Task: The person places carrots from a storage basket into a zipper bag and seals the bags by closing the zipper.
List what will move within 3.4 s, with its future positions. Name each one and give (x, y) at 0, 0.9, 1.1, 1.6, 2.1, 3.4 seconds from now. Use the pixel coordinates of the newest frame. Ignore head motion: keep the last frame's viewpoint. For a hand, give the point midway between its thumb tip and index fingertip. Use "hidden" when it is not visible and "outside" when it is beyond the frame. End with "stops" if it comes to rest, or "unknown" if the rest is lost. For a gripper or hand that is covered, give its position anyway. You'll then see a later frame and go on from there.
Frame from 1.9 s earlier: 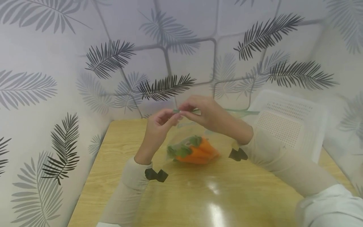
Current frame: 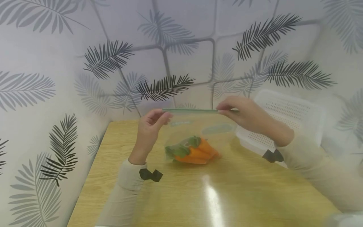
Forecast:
clear zipper bag of carrots: (199, 135) (196, 133) (197, 133) (197, 133) (198, 133) (196, 106)
left hand: (170, 115) (162, 114) (161, 114) (160, 113) (162, 111) (165, 85)
right hand: (217, 113) (234, 108) (237, 109) (238, 109) (237, 111) (227, 80)

